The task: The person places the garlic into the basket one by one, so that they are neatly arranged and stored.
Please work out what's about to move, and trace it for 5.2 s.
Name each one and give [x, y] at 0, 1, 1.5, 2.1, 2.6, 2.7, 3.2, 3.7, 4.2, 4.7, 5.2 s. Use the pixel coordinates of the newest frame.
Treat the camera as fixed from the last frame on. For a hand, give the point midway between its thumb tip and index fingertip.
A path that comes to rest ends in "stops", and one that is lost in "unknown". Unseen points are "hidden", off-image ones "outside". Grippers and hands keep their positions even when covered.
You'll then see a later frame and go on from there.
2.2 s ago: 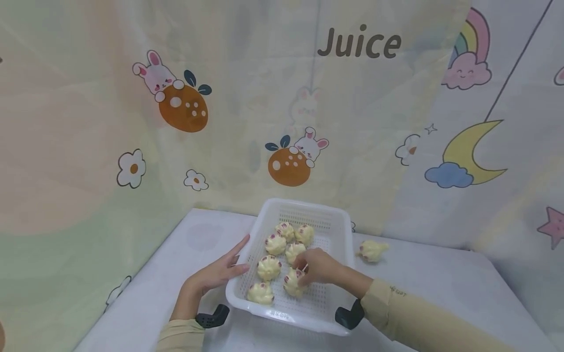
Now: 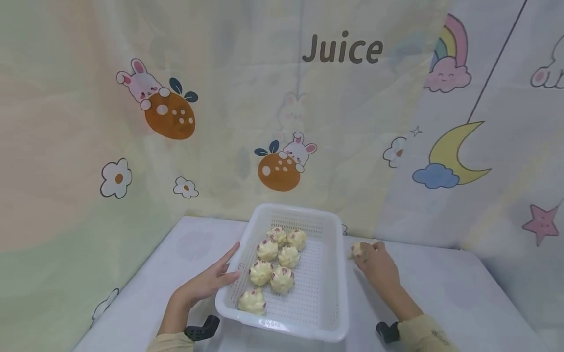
pale yellow garlic bulb with purple spots: [360, 251] [364, 248] [375, 251] [380, 252] [370, 239] [364, 239] [344, 246] [308, 279] [295, 302] [288, 306] [286, 306]
right hand: [362, 255] [370, 248] [383, 252] [391, 251] [381, 242] [377, 241] [353, 247] [314, 277] [298, 299] [290, 306] [288, 308]

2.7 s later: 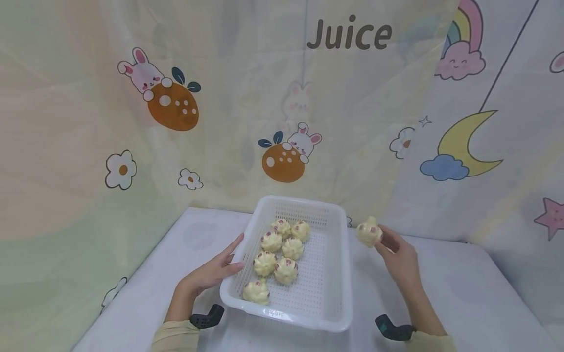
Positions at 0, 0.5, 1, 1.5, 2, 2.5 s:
pale yellow garlic bulb with purple spots: [369, 233] [348, 240] [312, 272] [298, 294] [291, 298] [289, 297]
right hand: [382, 235] [357, 240] [317, 270] [302, 291] [293, 298] [291, 300]

